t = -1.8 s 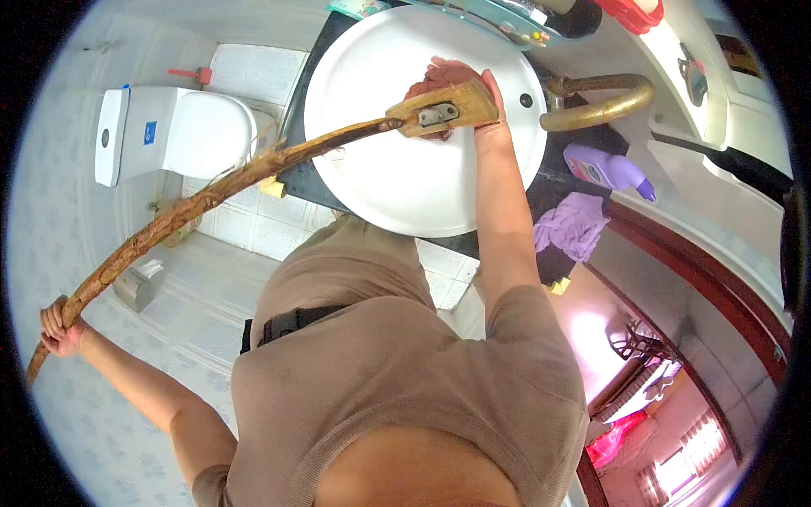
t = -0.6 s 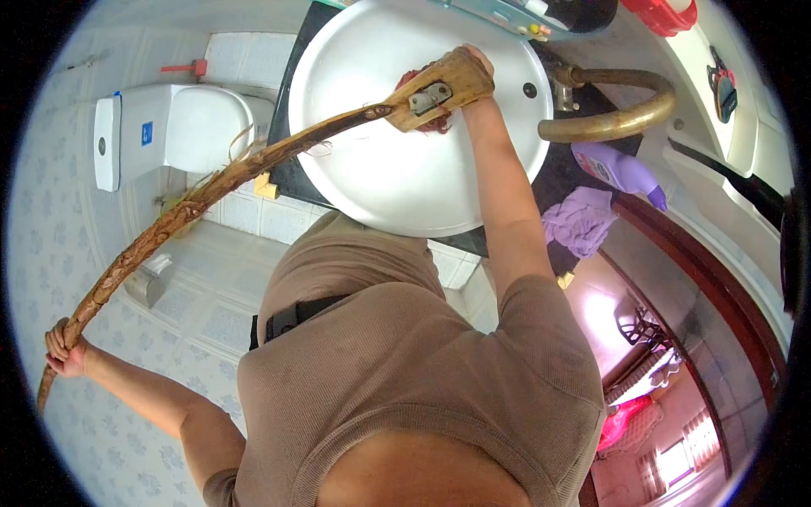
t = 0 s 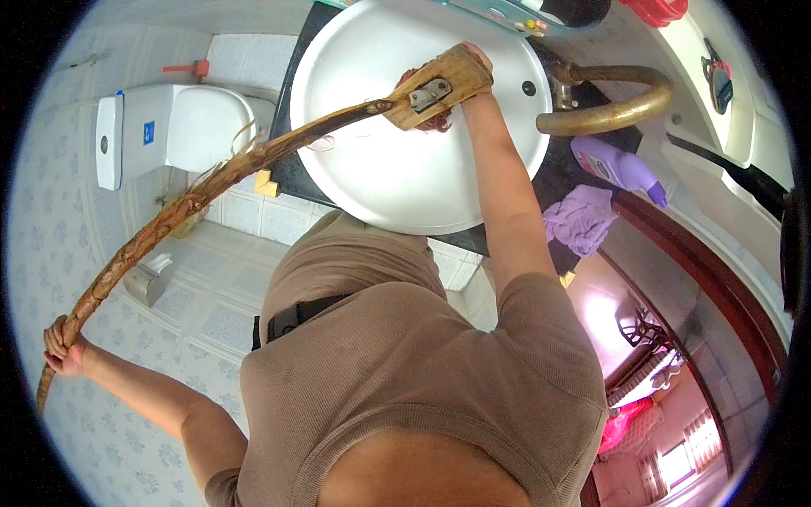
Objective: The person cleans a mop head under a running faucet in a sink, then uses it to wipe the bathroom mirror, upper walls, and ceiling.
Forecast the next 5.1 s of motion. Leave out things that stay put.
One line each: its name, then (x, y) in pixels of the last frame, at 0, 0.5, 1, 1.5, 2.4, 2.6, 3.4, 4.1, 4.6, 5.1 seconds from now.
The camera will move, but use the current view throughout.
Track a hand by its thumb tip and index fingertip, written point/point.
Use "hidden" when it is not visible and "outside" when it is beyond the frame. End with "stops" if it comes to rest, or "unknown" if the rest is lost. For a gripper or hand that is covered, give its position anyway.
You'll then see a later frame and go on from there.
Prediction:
wooden-handled mop with reddish strings: (238, 169) (228, 239) (197, 261) (192, 232) (236, 247) (233, 232) (215, 243) (215, 276) (209, 267) (220, 274)
right hand: (469, 39)/(457, 42) (478, 55)/(463, 55) (486, 50)/(458, 52) (472, 138)/(425, 130) (488, 96)/(457, 83) (470, 95)/(449, 83) (469, 91)/(434, 78) (487, 77)/(451, 70) (442, 78)/(422, 77) (517, 41)/(471, 38)

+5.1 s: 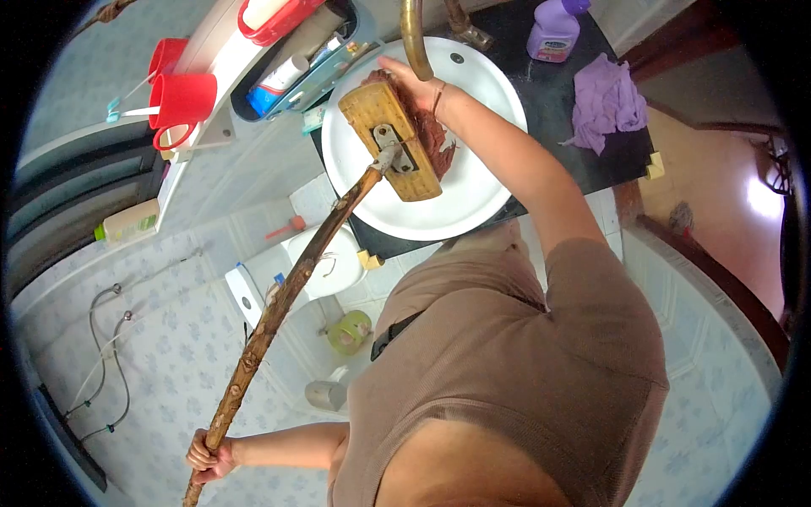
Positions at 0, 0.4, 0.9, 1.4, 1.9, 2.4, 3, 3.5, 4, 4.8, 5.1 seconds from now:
wooden-handled mop with reddish strings: (291, 286) (291, 292) (286, 299) (267, 287) (260, 286) (270, 283) (276, 289) (278, 290) (277, 291) (278, 293) (282, 302)
left hand: (193, 477)/(207, 466) (189, 472)/(202, 463) (185, 464)/(198, 455) (162, 457)/(175, 447) (160, 467)/(177, 458) (180, 468)/(193, 459) (186, 468)/(199, 459) (182, 468)/(197, 460) (178, 466)/(193, 458) (179, 476)/(193, 466) (172, 476)/(188, 466)
right hand: (377, 56)/(361, 81) (365, 82)/(367, 91) (368, 89)/(369, 101) (437, 150)/(418, 167) (402, 121)/(385, 134) (397, 113)/(382, 119) (399, 118)/(398, 123) (407, 120)/(404, 129) (404, 137)/(404, 130) (381, 105)/(372, 121) (401, 120)/(394, 134)

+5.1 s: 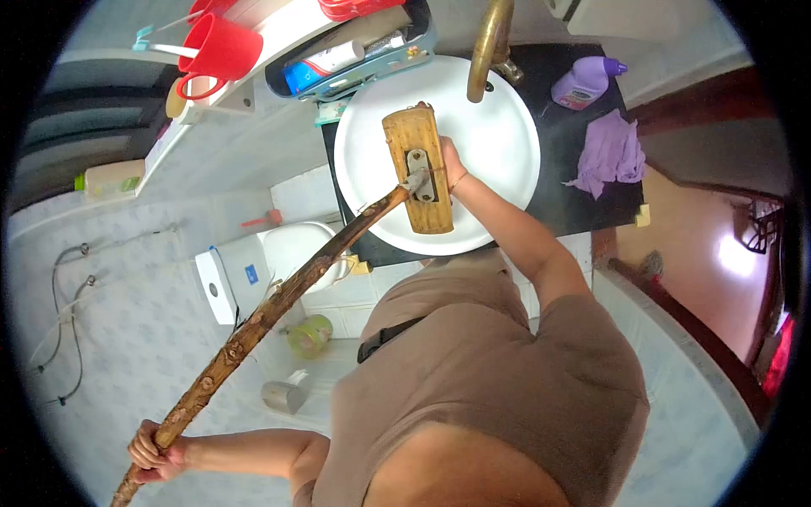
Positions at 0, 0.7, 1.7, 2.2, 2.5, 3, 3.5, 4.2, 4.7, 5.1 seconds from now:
wooden-handled mop with reddish strings: (286, 294) (287, 290) (321, 294) (321, 293) (318, 293) (276, 304) (282, 310) (281, 291) (276, 294) (267, 293)
right hand: (424, 133)/(413, 144) (433, 75)/(410, 99) (434, 97)/(422, 106) (435, 91)/(415, 108) (431, 87)/(415, 102) (430, 91)/(411, 108) (444, 149)/(427, 152) (440, 124)/(422, 129) (444, 122)/(425, 127) (446, 144)/(394, 165)

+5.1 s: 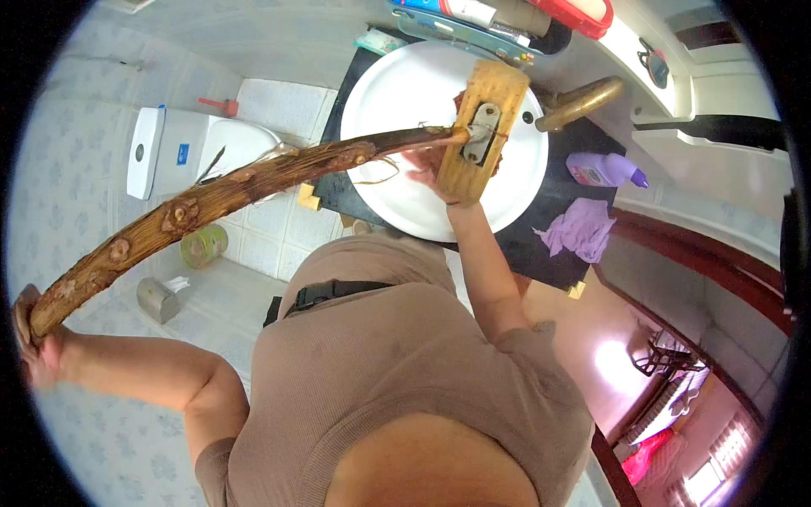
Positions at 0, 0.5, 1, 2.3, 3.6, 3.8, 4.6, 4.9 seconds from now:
wooden-handled mop with reddish strings: (258, 181) (262, 196) (261, 202) (146, 262) (97, 280) (99, 269) (79, 288) (85, 276)
right hand: (485, 143)/(429, 129) (507, 129)/(471, 96) (503, 144)/(467, 112) (489, 100)/(467, 100) (478, 138)/(465, 121) (478, 136)/(455, 134) (496, 132)/(480, 114) (497, 134)/(482, 116)

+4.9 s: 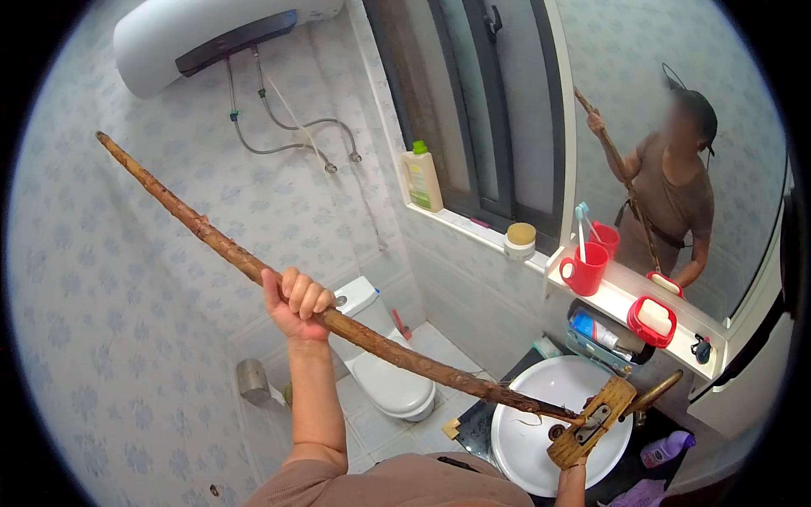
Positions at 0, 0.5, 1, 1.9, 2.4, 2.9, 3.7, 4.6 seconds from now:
wooden-handled mop with reddish strings: (352, 331) (356, 329) (373, 343) (404, 361) (392, 354) (360, 327) (296, 304) (342, 376)
left hand: (263, 267)/(284, 296) (269, 265)/(290, 294) (269, 273)/(293, 298) (279, 277)/(297, 299) (286, 266)/(304, 293) (277, 279)/(297, 302) (273, 293)/(287, 317) (272, 324)/(326, 333)
right hand: (597, 420)/(591, 408) (595, 421)/(589, 408) (611, 406)/(598, 398) (627, 399)/(603, 400) (602, 410)/(591, 407) (593, 432)/(613, 421) (490, 438)/(496, 410) (602, 467)/(598, 443)

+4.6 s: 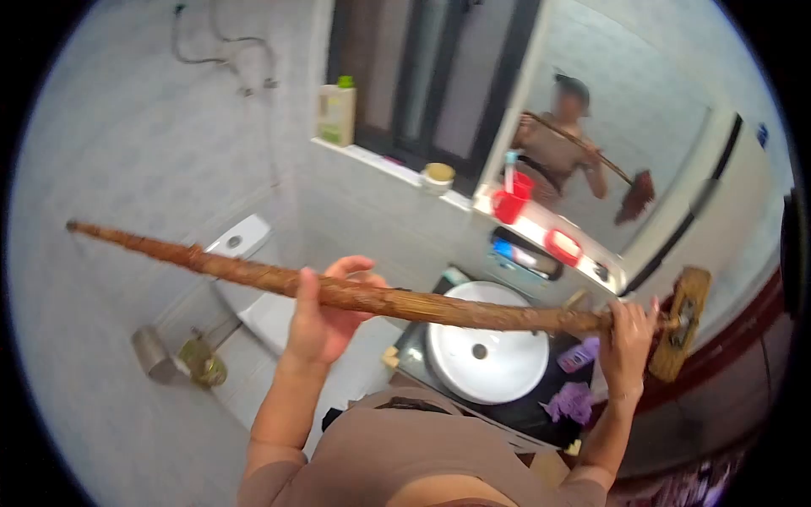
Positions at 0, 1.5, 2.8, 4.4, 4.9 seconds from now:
wooden-handled mop with reddish strings: (405, 304) (473, 198) (498, 227) hidden (482, 122)
left hand: (292, 263)/(366, 261) (316, 317)/(309, 314) (368, 368)/(359, 367) unknown
right hand: (613, 320)/(615, 301) (581, 122)/(572, 114) (551, 167)/(547, 165) unknown

